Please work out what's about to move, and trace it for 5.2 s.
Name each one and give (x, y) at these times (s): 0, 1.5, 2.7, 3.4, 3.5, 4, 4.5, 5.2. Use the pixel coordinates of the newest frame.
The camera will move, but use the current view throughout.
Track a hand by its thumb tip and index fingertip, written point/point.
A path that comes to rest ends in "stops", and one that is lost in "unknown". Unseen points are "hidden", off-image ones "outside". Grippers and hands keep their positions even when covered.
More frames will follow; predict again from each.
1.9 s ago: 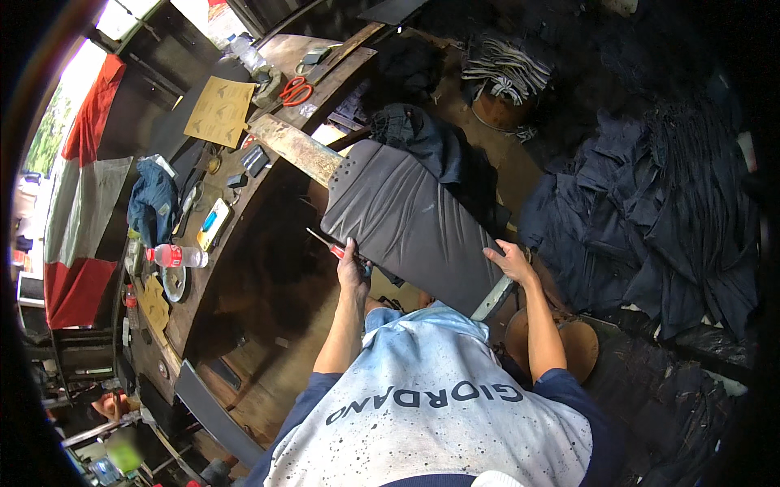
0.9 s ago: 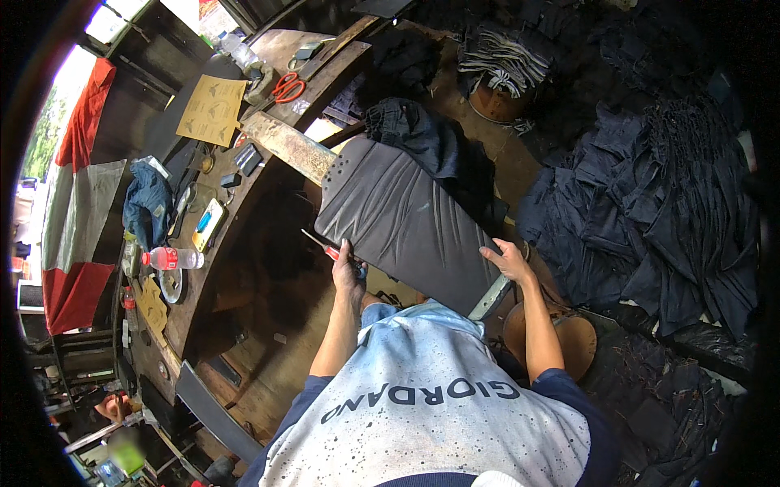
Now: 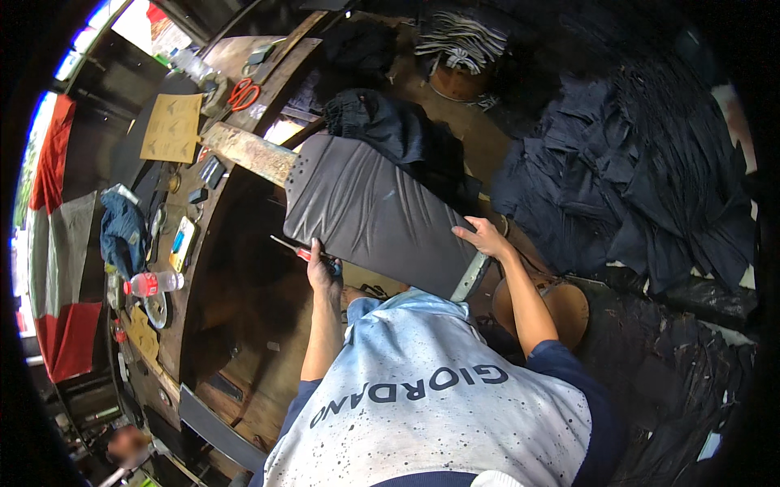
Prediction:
red-handled screwdriver: (297, 251) (261, 309) (228, 283) (246, 277) (249, 277) (260, 202) (269, 161) (275, 157)
left hand: (312, 238)/(320, 245) (272, 304)/(280, 313) (240, 286)/(235, 297) (259, 280)/(257, 293) (262, 280)/(259, 293) (260, 216)/(258, 208) (261, 168)/(264, 163) (263, 163)/(267, 161)
right hand: (454, 233)/(459, 221) (234, 204)/(235, 197) (318, 156)/(322, 149) (314, 153)/(318, 151) (313, 153)/(316, 151) (311, 159)/(313, 154) (306, 163)/(310, 157) (302, 163)/(309, 159)

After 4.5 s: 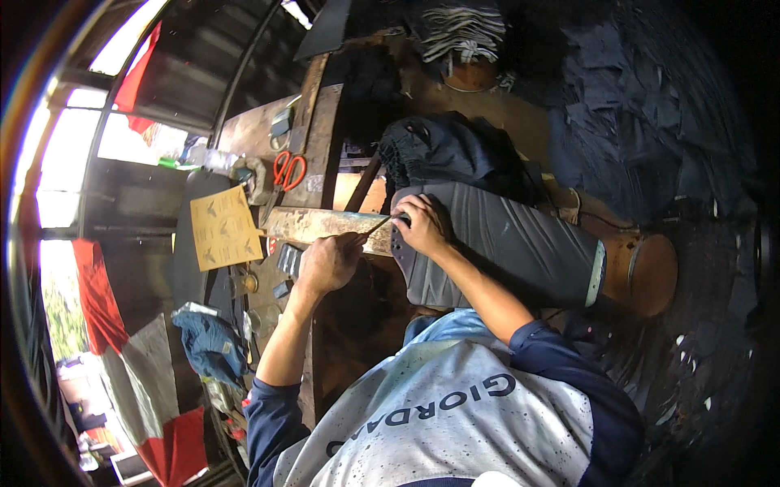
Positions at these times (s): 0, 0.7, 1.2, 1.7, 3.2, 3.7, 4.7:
red-handled screwdriver: (363, 236) (368, 230) (367, 215) (368, 224) (361, 216) stops
left hand: (358, 248)/(358, 240) (358, 242)/(360, 236) (351, 233)/(364, 221) (339, 240)/(355, 220) (330, 239)/(348, 210) (337, 232)/(357, 214) (330, 228)/(349, 210)
right hand: (396, 221)/(399, 213) (393, 223)/(398, 216) (387, 224)/(391, 218) (388, 221)/(390, 217) (376, 227)/(381, 222) (377, 223)/(381, 220) (380, 221)/(383, 223)

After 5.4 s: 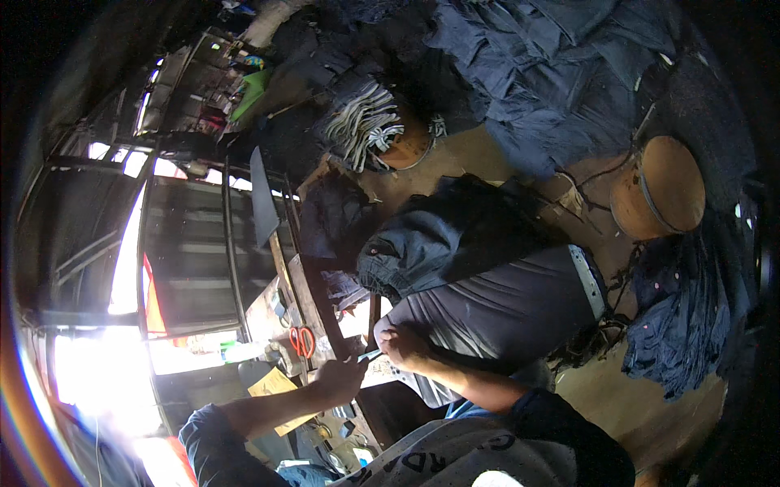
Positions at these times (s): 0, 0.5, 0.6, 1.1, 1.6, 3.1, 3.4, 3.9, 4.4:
red-handled screwdriver: (363, 358) (361, 360) (367, 357) (373, 355) (366, 361) (372, 357) (367, 361) (370, 368) (379, 371)
left hand: (348, 376)/(356, 359) (365, 377)/(364, 367) (362, 375)/(362, 372) (363, 380)/(365, 369) (371, 376)/(368, 374) (350, 376)/(360, 362) (350, 380)/(358, 369) (367, 378)/(368, 377) (381, 368)/(384, 375)

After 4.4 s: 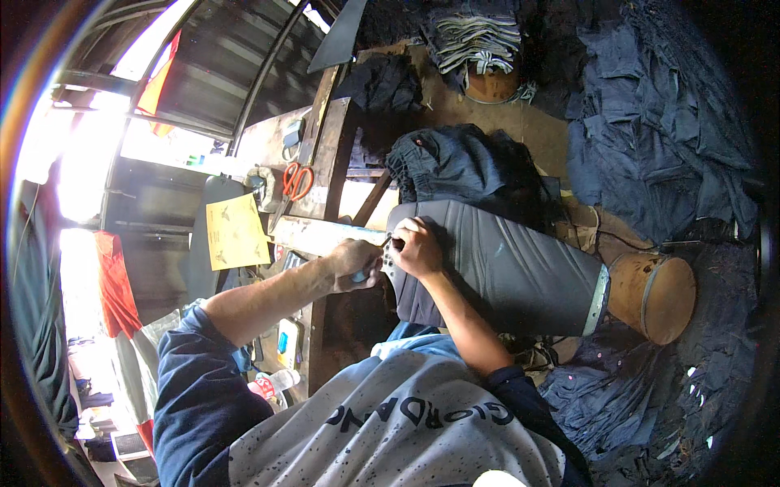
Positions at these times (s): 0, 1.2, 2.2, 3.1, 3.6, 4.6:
red-handled screwdriver: (375, 253) (373, 250) (384, 253) (376, 276) (368, 269) (384, 268)
left hand: (379, 251)/(379, 259) (372, 254)/(374, 263) (378, 248)/(382, 248) (381, 289)/(370, 280) (377, 275)/(369, 281) (403, 268)/(396, 284)
right hand: (394, 240)/(397, 237) (390, 238)/(394, 237) (397, 244)/(403, 242) (405, 243)/(403, 205) stops

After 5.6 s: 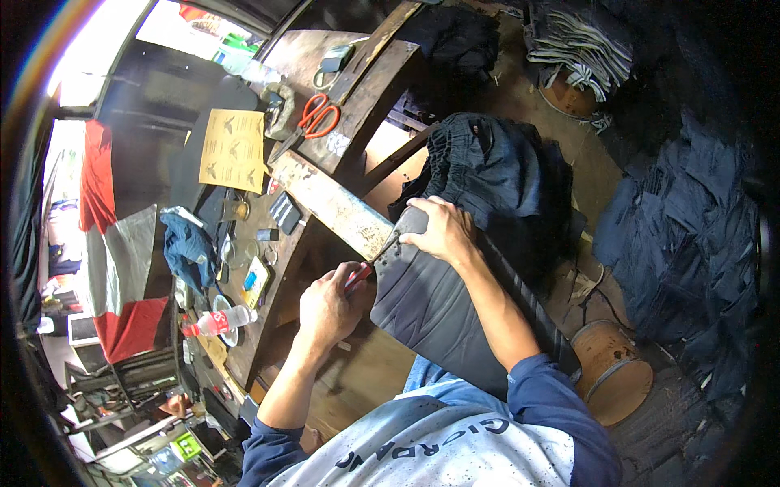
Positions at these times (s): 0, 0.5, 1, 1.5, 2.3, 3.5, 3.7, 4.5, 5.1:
red-handled screwdriver: (368, 265) (367, 261) (369, 245) (369, 243) (372, 241) (358, 286) stops
left hand: (362, 286)/(358, 268) (360, 280)/(356, 264) (363, 257)/(341, 255) (360, 248)/(341, 235) (366, 238)/(352, 235) (389, 295)/(375, 307) stops
right hand: (406, 239)/(414, 201) (399, 241)/(408, 203) (398, 239)/(408, 201) (397, 239)/(405, 200) (396, 237)/(396, 227) (403, 234)/(395, 228) (404, 231)/(398, 224) (424, 214)/(420, 206) (419, 218)/(416, 209)

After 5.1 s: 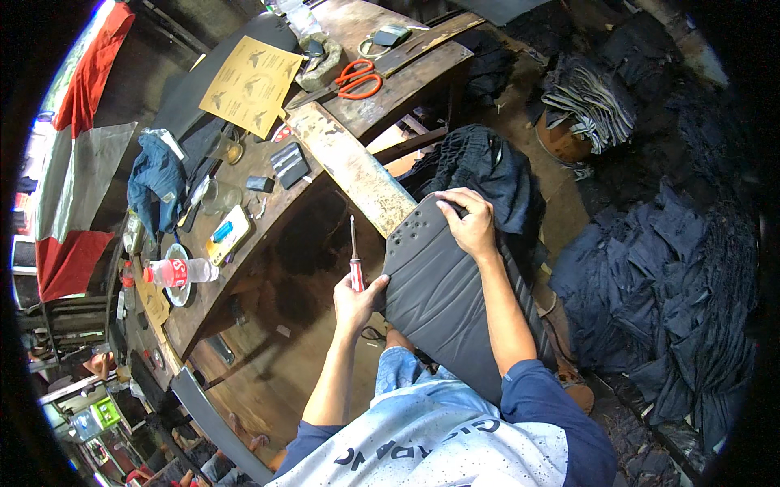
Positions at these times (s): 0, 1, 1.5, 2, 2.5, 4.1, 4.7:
red-handled screwdriver: (355, 262) (358, 262) (369, 243) (376, 225) (392, 204) (384, 212) (390, 211)
left hand: (386, 278)/(368, 290) (385, 279)/(367, 291) (368, 253)/(356, 247) (374, 234)/(361, 229) (387, 215)/(364, 209) (366, 240)/(368, 235) (366, 234)/(377, 214)
right hand: (442, 203)/(442, 194) (422, 215)/(422, 208) (419, 220)/(423, 205) (413, 220)/(418, 215) (409, 218)/(415, 214) (408, 217)/(411, 217) (404, 216)/(408, 217)

